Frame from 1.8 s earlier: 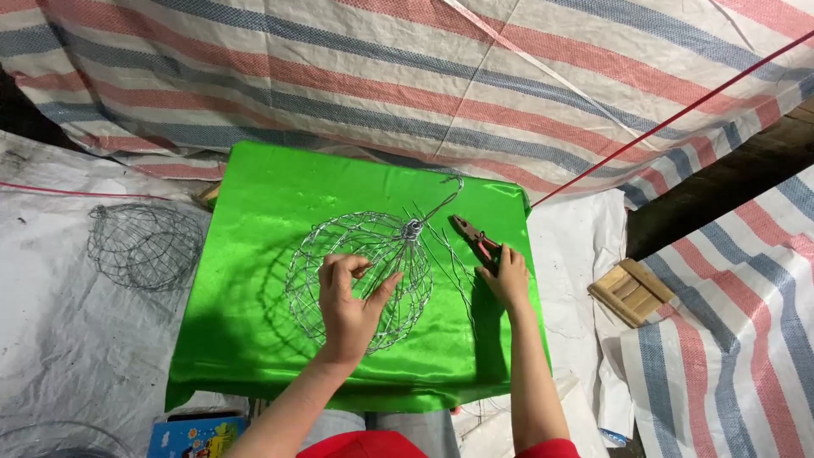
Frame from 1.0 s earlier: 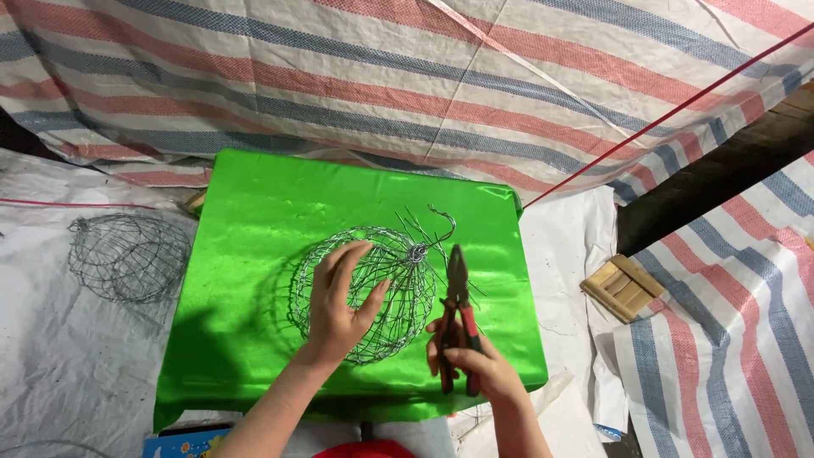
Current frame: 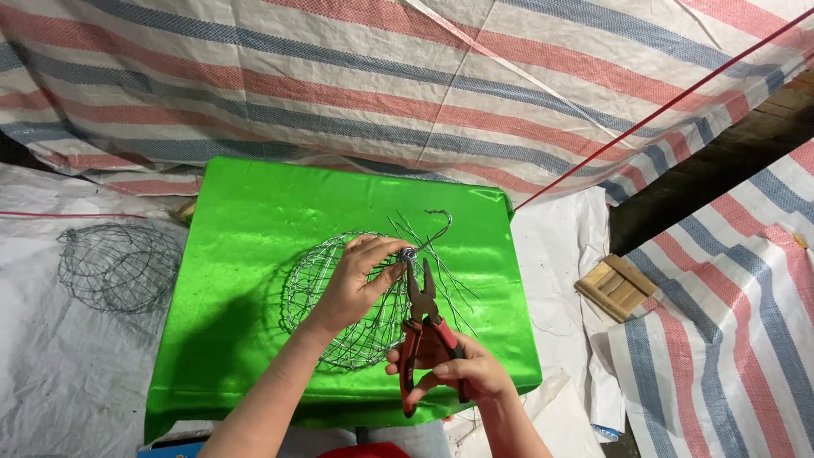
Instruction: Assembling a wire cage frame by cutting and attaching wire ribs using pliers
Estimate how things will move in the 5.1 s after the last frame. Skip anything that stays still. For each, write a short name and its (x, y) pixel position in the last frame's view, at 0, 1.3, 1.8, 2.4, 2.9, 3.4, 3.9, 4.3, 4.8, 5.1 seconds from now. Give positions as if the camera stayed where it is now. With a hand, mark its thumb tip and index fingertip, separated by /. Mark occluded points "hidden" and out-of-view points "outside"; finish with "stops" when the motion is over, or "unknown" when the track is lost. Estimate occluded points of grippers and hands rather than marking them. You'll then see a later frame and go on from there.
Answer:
wire cage with hook: (350, 300) (403, 301) (357, 320) (358, 334) (351, 321) (348, 318) (331, 335) (343, 328) (345, 328) (349, 331)
red-handled pliers: (426, 328) (452, 344) (443, 348) (401, 350) (398, 340) (416, 341) (413, 344) (412, 338) (407, 342) (409, 344)
left hand: (408, 272)/(414, 250) (426, 191)/(416, 212) (407, 207)/(377, 229) (393, 251)/(356, 253) (346, 262)/(361, 242) (364, 271)/(367, 252) (367, 270)/(382, 258) (365, 278)/(378, 261) (368, 292)/(376, 266) (383, 283)/(382, 262)
right hand: (441, 375)/(409, 331) (467, 392)/(433, 340) (459, 398)/(423, 348) (423, 397)/(382, 354) (420, 384)/(383, 344) (438, 385)/(399, 343) (433, 385)/(398, 351) (434, 373)/(400, 341) (434, 374)/(392, 353) (433, 366)/(393, 356)

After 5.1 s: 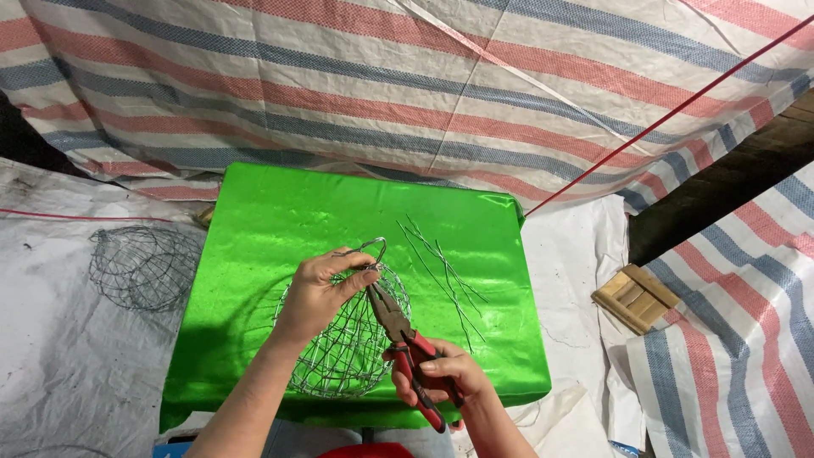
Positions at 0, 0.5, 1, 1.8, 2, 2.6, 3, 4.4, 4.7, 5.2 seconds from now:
wire cage with hook: (343, 328) (359, 347) (351, 331) (346, 334) (344, 334) (346, 332) (345, 337) (333, 331) (329, 331) (326, 333)
red-handled pliers: (406, 346) (410, 362) (409, 349) (420, 350) (419, 350) (416, 345) (424, 341) (397, 365) (386, 365) (386, 365)
left hand: (377, 283)/(377, 263) (378, 295)/(390, 290) (372, 271)/(389, 261) (381, 296)/(391, 280) (382, 296)/(389, 279) (382, 304)/(391, 278) (382, 308)/(390, 296) (356, 291)/(388, 282) (355, 289)/(385, 279) (364, 289)/(385, 289)
right hand: (428, 368)/(390, 357) (434, 385)/(401, 379) (433, 384)/(396, 352) (449, 381)/(411, 360) (448, 380)/(410, 355) (443, 369)/(406, 354) (448, 361)/(428, 359) (410, 398)/(390, 375) (389, 398)/(373, 369) (386, 391)/(369, 372)

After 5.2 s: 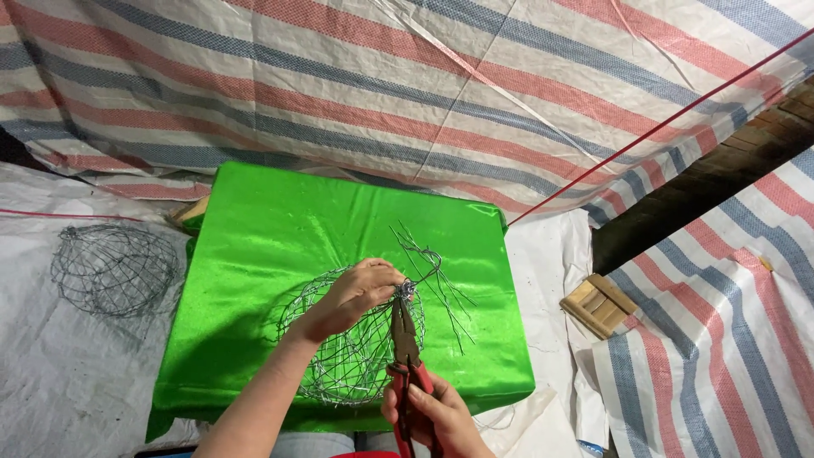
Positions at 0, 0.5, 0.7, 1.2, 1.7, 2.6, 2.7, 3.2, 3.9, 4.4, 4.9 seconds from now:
red-handled pliers: (407, 366) (451, 353) (460, 343) (466, 335) (447, 358) (435, 358) (433, 355) (432, 357) (489, 282) (475, 283) (482, 291)
left hand: (393, 293)/(408, 292) (403, 301)/(411, 305) (404, 305)/(413, 305) (395, 299)/(404, 305) (401, 307)/(411, 306) (403, 307)/(403, 304) (402, 307)/(405, 306) (408, 310)/(404, 308) (401, 309)/(416, 284) (403, 306)/(413, 288) (369, 310)/(372, 272)
right hand: (410, 392)/(390, 373) (465, 372)/(456, 374) (476, 358)/(464, 362) (481, 357)/(461, 347) (459, 381)/(437, 364) (450, 383)/(425, 368) (447, 378)/(426, 368) (449, 378)/(423, 373) (485, 288)/(491, 280) (480, 294)/(485, 280) (413, 285)/(408, 286)

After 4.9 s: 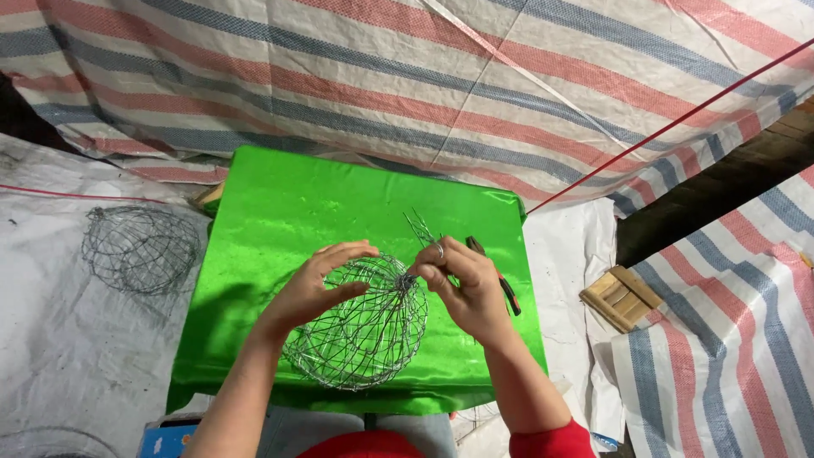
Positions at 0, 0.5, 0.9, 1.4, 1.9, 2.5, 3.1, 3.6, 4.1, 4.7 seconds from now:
wire cage with hook: (356, 321) (372, 280) (339, 265) (340, 254) (343, 253) (354, 250) stops
left hand: (372, 290)/(376, 254) (293, 268)/(292, 251) (298, 258)/(291, 239) (307, 267)/(289, 234) (310, 269)/(291, 234) (341, 305)/(319, 266) (336, 301)/(312, 268) (336, 301)/(312, 268) (333, 298)/(309, 268) (332, 293)/(309, 267)
right hand: (416, 266)/(411, 267) (422, 185)/(405, 211) (399, 159)/(392, 186) (408, 203)/(400, 180) (377, 230)/(388, 210) (377, 224)/(371, 200) (359, 224)/(355, 204) (356, 242)/(367, 193) (337, 244)/(347, 199) (370, 233)/(386, 177)

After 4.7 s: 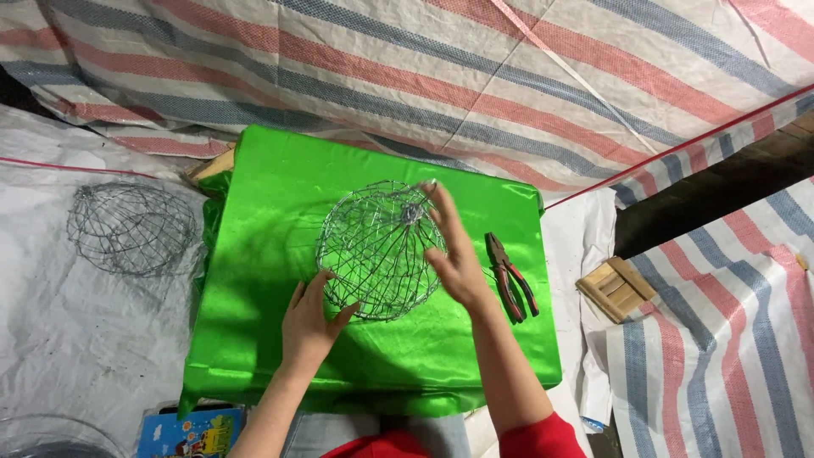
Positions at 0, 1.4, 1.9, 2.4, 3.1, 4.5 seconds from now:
wire cage with hook: (380, 251) (317, 227) stops
bunch of cut wire pieces: hidden (493, 235) (470, 238) (464, 247) (472, 250) (476, 256)
left hand: (359, 302)/(331, 272) (371, 446)/(323, 400) unknown
right hand: (420, 250)/(432, 181) (491, 254)/(486, 244) (467, 266)/(475, 251) (460, 283)/(470, 281) (480, 289)/(477, 288) (468, 295)/(477, 292)

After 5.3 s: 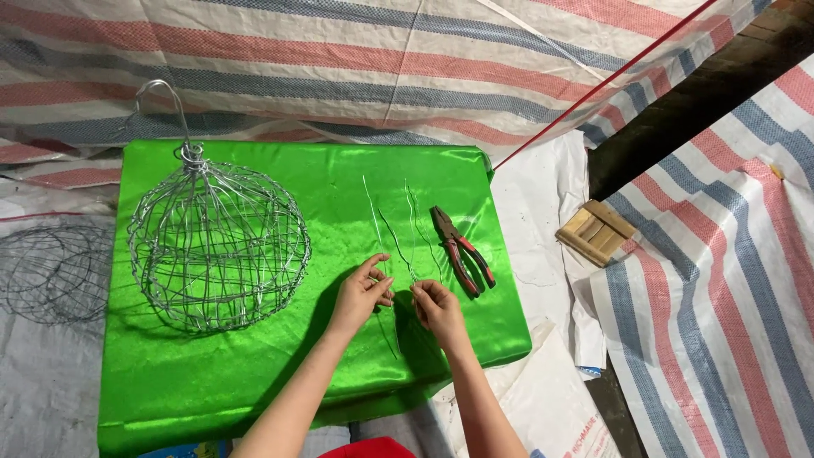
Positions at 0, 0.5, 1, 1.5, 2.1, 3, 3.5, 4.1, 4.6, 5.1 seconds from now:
red-handled pliers: (458, 248) (458, 248) (458, 248) (458, 248) (458, 248) (477, 273) (411, 293) (407, 299) stops
bunch of cut wire pieces: (410, 248) (391, 244) stops
single straight wire piece: (383, 261) (401, 299) (397, 312) (401, 306) (408, 299) (345, 285) (345, 301) (338, 299) (335, 301) (343, 319)
left hand: (390, 280)/(385, 254) (398, 309)/(407, 302) (384, 340)/(394, 353) (384, 338)/(396, 346) (385, 341)/(395, 349) (316, 329)/(321, 309) (301, 354)/(320, 347) (288, 355)/(295, 337) (278, 356)/(285, 334) (306, 376)/(326, 370)
right hand: (417, 289)/(413, 289) (419, 258)/(408, 249) (421, 249)/(410, 240) (438, 248)/(428, 240) (447, 241)/(431, 231) (460, 299)/(449, 279) (408, 337)/(394, 295) (404, 330)/(393, 298) (403, 327)/(396, 318) (401, 334)/(389, 306)

